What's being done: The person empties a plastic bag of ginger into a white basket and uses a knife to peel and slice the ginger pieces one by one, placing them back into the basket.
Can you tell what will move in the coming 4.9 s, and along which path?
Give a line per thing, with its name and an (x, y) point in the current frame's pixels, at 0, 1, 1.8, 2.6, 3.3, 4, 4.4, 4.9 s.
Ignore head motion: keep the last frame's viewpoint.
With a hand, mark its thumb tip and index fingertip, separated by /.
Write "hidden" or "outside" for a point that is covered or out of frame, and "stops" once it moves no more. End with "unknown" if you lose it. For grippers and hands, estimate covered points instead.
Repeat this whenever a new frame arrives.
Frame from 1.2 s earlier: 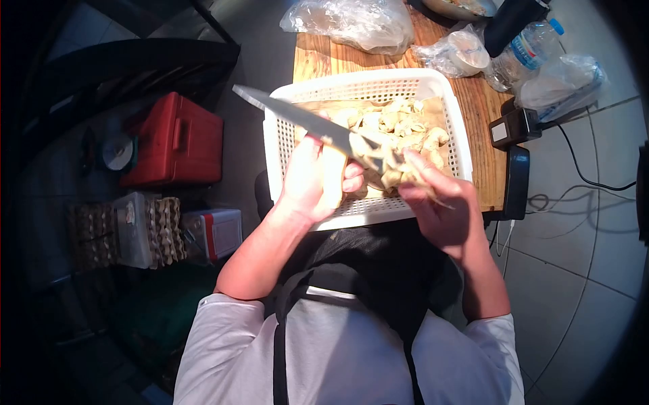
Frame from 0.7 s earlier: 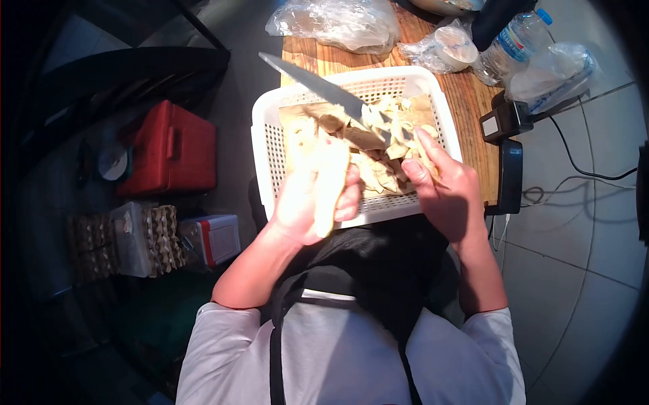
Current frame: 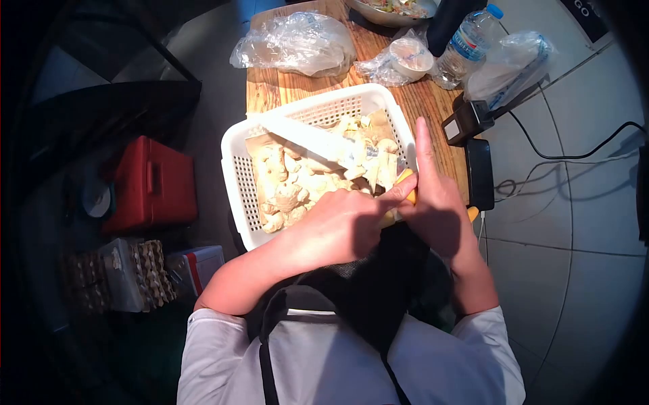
large knife with yellow handle: (330, 148) (425, 182) (433, 140) (433, 120) (418, 136) (434, 184) (429, 163) (468, 120)
peeled pale yellow ginger piece: hidden (318, 187) hidden hidden (310, 78) (310, 83) stops
large clear plastic bag with handles: (296, 46) (296, 46) (309, 48) (300, 49) (291, 62) stops
left hand: (368, 228)/(409, 181) (339, 197)/(348, 168) (313, 43)/(304, 22) (333, 69)/(332, 45) (314, 91)/(315, 58) (343, 199)/(328, 140) (272, 148)/(271, 121) (289, 207)/(282, 179)
right hand: (400, 198)/(426, 124) (474, 232)/(499, 162) (466, 204)/(487, 153) (454, 191)/(479, 146) (452, 200)/(481, 150) (482, 238)/(502, 181) (435, 215)/(441, 171) (430, 202)/(424, 171)

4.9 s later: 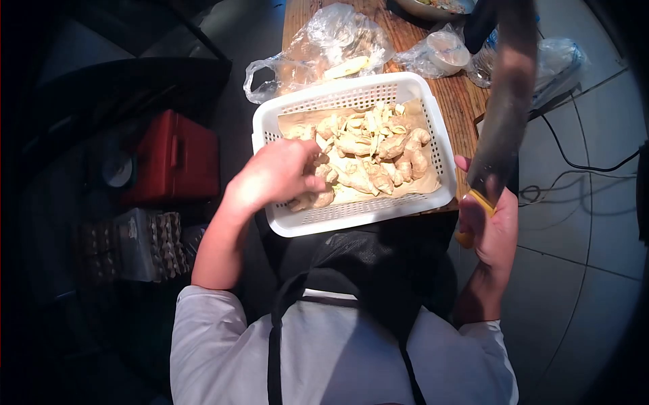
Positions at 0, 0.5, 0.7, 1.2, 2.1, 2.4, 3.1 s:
large knife with yellow handle: (504, 116) (497, 115) (495, 116) (481, 102) (332, 131) (329, 140) (335, 86)
long unpeeled ginger piece: (355, 145) (361, 146) (360, 149) (345, 124) hidden hidden (360, 169)
left hand: (318, 187)/(313, 159) (358, 156)/(357, 134) (351, 153)/(343, 142) (321, 127)/(354, 117) (317, 120)/(344, 106) (314, 113)/(341, 107) (344, 147)/(356, 147)
right hand: (462, 194)/(457, 163) (462, 193)/(457, 157) (469, 194)/(460, 167) (455, 174)/(458, 148) (376, 180)/(410, 123) (377, 187)/(407, 132) (385, 141)/(391, 109)

